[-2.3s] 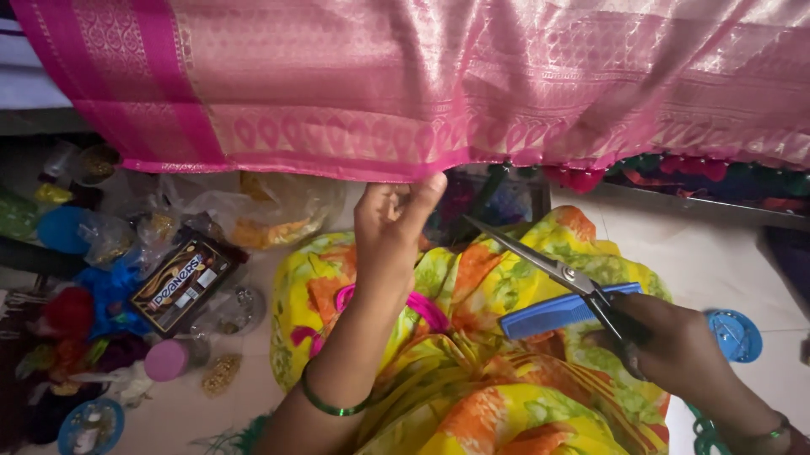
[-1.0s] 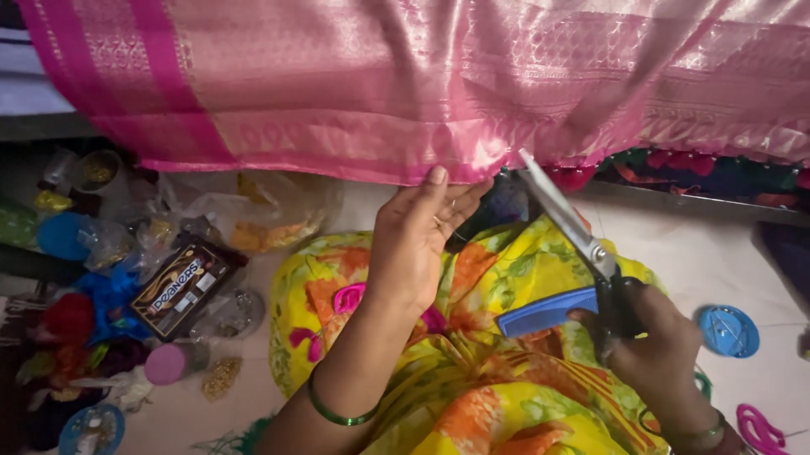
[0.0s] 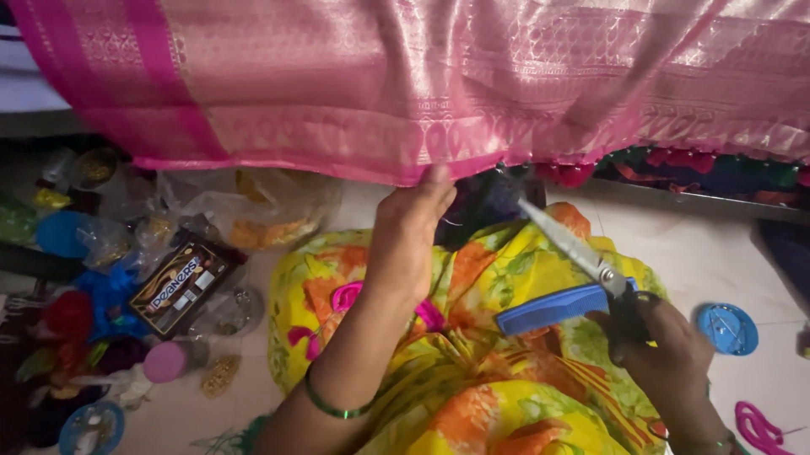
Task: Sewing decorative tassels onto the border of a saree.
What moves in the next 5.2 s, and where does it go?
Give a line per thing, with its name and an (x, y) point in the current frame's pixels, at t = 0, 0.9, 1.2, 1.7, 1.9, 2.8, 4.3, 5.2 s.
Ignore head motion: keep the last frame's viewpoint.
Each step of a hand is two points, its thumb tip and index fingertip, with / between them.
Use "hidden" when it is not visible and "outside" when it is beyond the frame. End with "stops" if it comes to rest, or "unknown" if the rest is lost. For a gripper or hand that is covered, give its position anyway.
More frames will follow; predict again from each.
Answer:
pink silk saree: (418, 86) (429, 95) (429, 95) (429, 95) (429, 95) (456, 74) outside outside
black-handled scissors: (610, 278) (625, 230) (611, 222) (623, 305) (604, 362) (581, 337) stops
green thread bundle: hidden (493, 204) (494, 212) (478, 242) (444, 265) (466, 218) hidden hidden
left hand: (433, 170)/(451, 179) (495, 196)/(508, 196) (495, 200)/(510, 200) (463, 244)/(473, 248) (449, 293)/(457, 296) (486, 223)/(490, 206) (491, 231)/(493, 200) (509, 218)/(517, 211)
right hand: (599, 319)/(623, 306) (654, 301)/(675, 261) (638, 301)/(666, 256) (676, 351)/(662, 317) (656, 410)/(637, 373) (567, 226)/(559, 216) (536, 255)/(529, 255) (540, 242)/(524, 240)

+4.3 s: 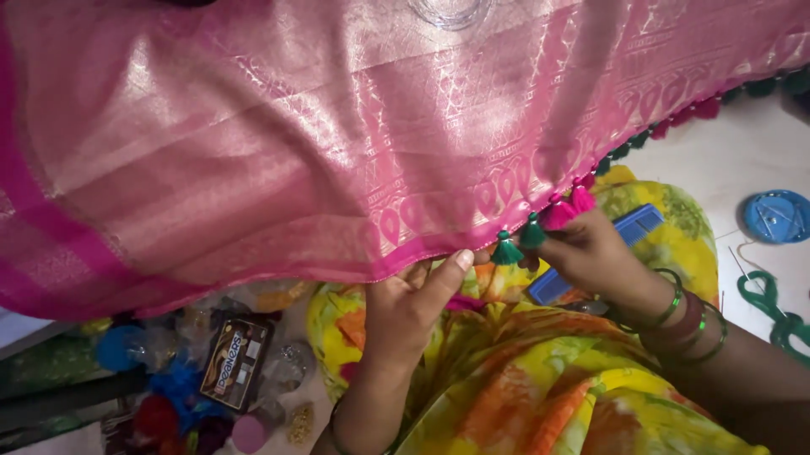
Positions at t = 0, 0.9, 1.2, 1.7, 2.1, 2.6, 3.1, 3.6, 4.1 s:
pink silk saree: (367, 139) (335, 135) (275, 143) (171, 203) (190, 201) (255, 185) (273, 198) (276, 204) (258, 187)
green thread bundle: hidden hidden hidden hidden (471, 254) (474, 260) (472, 261) (544, 142) (630, 284)
long metal needle: hidden hidden hidden hidden hidden (527, 194) (543, 179) outside hidden
left hand: (461, 259)/(453, 226) (474, 241)/(482, 227) (474, 237)/(477, 224) (471, 244)/(472, 227) (451, 233)/(464, 220) (464, 237)/(483, 219) (455, 229)/(485, 208) (450, 221)/(458, 198) (470, 260)/(472, 241)
right hand: (528, 243)/(520, 246) (513, 259)/(498, 257) (526, 235)/(514, 257) (486, 254)/(486, 239) (514, 232)/(505, 233) (532, 179)/(533, 184) (540, 184)/(546, 166) (762, 20)/(736, 22) outside/(802, 365)

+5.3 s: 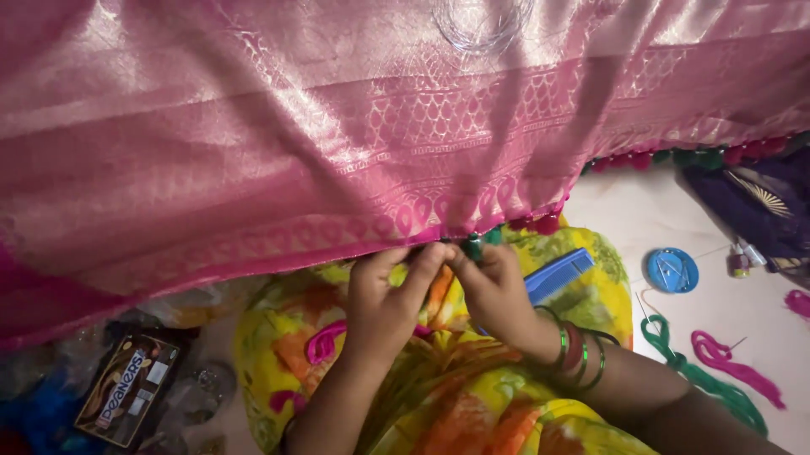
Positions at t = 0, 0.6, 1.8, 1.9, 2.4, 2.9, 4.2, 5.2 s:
pink silk saree: (380, 126) (374, 132) (386, 153) (386, 153) (382, 140) (382, 129) (378, 138) (377, 137)
green thread bundle: (449, 250) (418, 264) (472, 279) (464, 285) (444, 253) (444, 265) (437, 245) (417, 254)
left hand: (430, 250)/(435, 246) (434, 263)/(419, 253) (431, 265)/(431, 248) (438, 265)/(442, 244) (436, 250)/(450, 254) (430, 246)/(429, 233) (435, 251)/(434, 237) (437, 254)/(428, 240)
right hand: (449, 254)/(440, 261) (447, 235)/(434, 242) (495, 302)/(481, 322) (474, 308)/(462, 331) (448, 287)/(430, 258) (449, 241)/(439, 250) (447, 245)/(435, 230) (451, 232)/(437, 224)

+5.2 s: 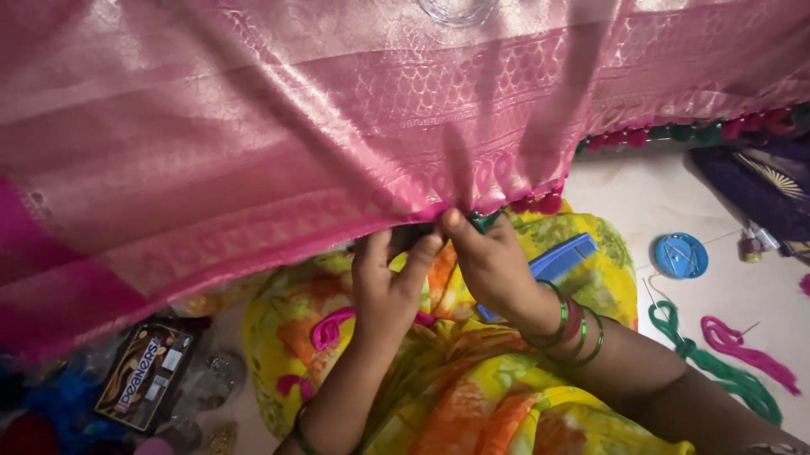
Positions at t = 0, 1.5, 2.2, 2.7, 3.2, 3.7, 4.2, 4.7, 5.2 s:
pink silk saree: (373, 120) (385, 122) (384, 119) (384, 111) (376, 119) (386, 111) (396, 111) (388, 116) (388, 106)
blue comb: (552, 265) (603, 240) (600, 240) (574, 273) (484, 299) stops
green thread bundle: (415, 236) (428, 255) (446, 249) (435, 248) (428, 224) (444, 238) (448, 224) (451, 236) (459, 248)
left hand: (434, 234)/(426, 222) (438, 218)/(446, 222) (438, 218)/(456, 223) (436, 211)/(445, 212) (430, 235)/(439, 228) (428, 222)/(430, 214) (449, 227)/(453, 222) (440, 224)/(445, 219) (453, 222)/(464, 224)
right hand: (449, 215)/(436, 207) (532, 302)/(494, 287) (491, 286)/(463, 294) (523, 312)/(503, 332) (460, 277)/(446, 234) (457, 221)/(448, 234) (461, 237)/(464, 217) (458, 226)/(446, 228) (473, 248)/(468, 247)

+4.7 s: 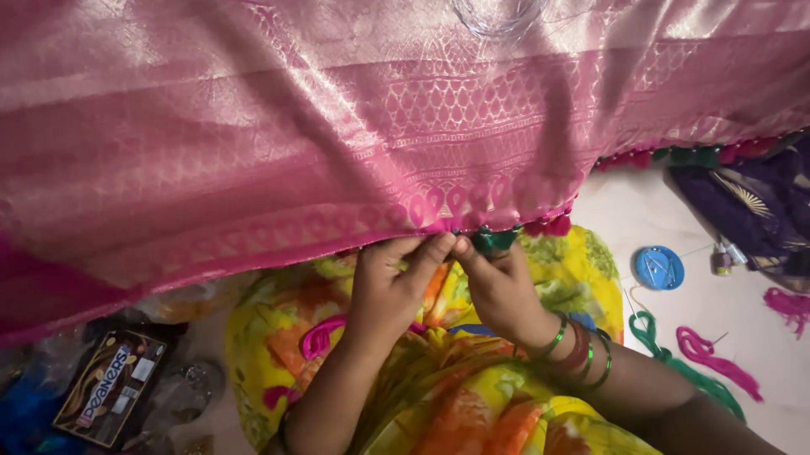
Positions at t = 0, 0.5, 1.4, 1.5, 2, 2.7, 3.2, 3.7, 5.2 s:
pink silk saree: (392, 126) (392, 116) (381, 107) (380, 106) (387, 116) (393, 114) (392, 120) (368, 140) (378, 125)
green thread bundle: (451, 253) (457, 264) (447, 250) (447, 249) hidden hidden hidden hidden (423, 294)
thin silver thread strand: hidden hidden (562, 11) outside (439, 246) hidden hidden (452, 271) (461, 240)
left hand: (443, 241)/(446, 236) (454, 239)/(464, 240) (449, 231)/(447, 222) (447, 230)/(447, 221) (458, 237)/(466, 239) (447, 232)/(456, 227) (450, 234)/(460, 226) (455, 228)/(469, 228) (459, 252)/(456, 217)
right hand: (457, 242)/(445, 243) (470, 264)/(465, 263) outside outside (477, 283)/(485, 287) (698, 234)/(674, 238) (749, 202)/(732, 220) (467, 296)/(488, 268) (500, 237)/(464, 234)

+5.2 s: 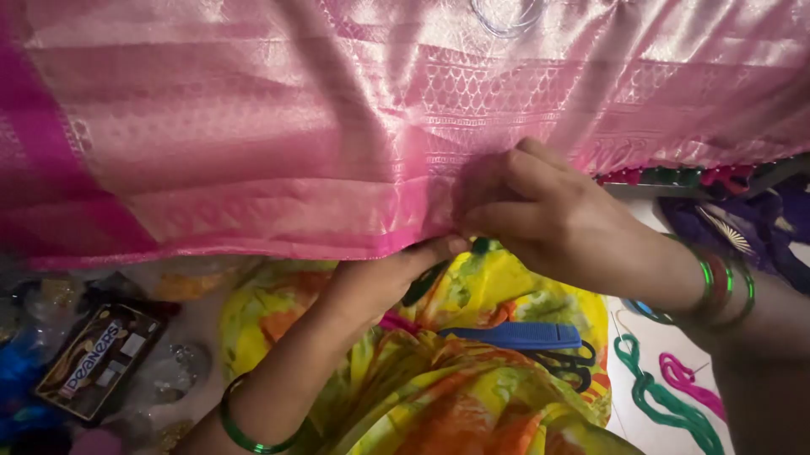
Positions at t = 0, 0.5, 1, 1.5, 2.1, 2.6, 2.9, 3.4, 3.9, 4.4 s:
pink silk saree: (399, 126) (404, 127) (404, 120) (413, 122) (408, 127) (404, 125) (406, 122) (408, 128) (401, 129) (418, 131)
green thread bundle: (424, 283) hidden hidden hidden (427, 251) (431, 249) (433, 247) (436, 245) (426, 252) (416, 258)
thin silver thread strand: (463, 233) (409, 232) (352, 232) (398, 237) (450, 242) stops
left hand: (461, 245)/(460, 216) (433, 254)/(439, 249) (425, 244)/(425, 227) (442, 247)/(444, 240) (431, 245)/(425, 237) (424, 246)/(424, 231) (436, 247)/(434, 241) (436, 250)/(431, 240) (410, 248)/(412, 235) (442, 244)/(435, 237)
right hand: (499, 230)/(468, 223) (444, 255)/(408, 247) (438, 211)/(423, 200) (458, 263)/(447, 228) (494, 273)/(459, 251) (441, 220)/(420, 206) (454, 253)/(443, 229) (497, 274)/(463, 251) (434, 220)/(413, 203) (465, 237)/(465, 228)

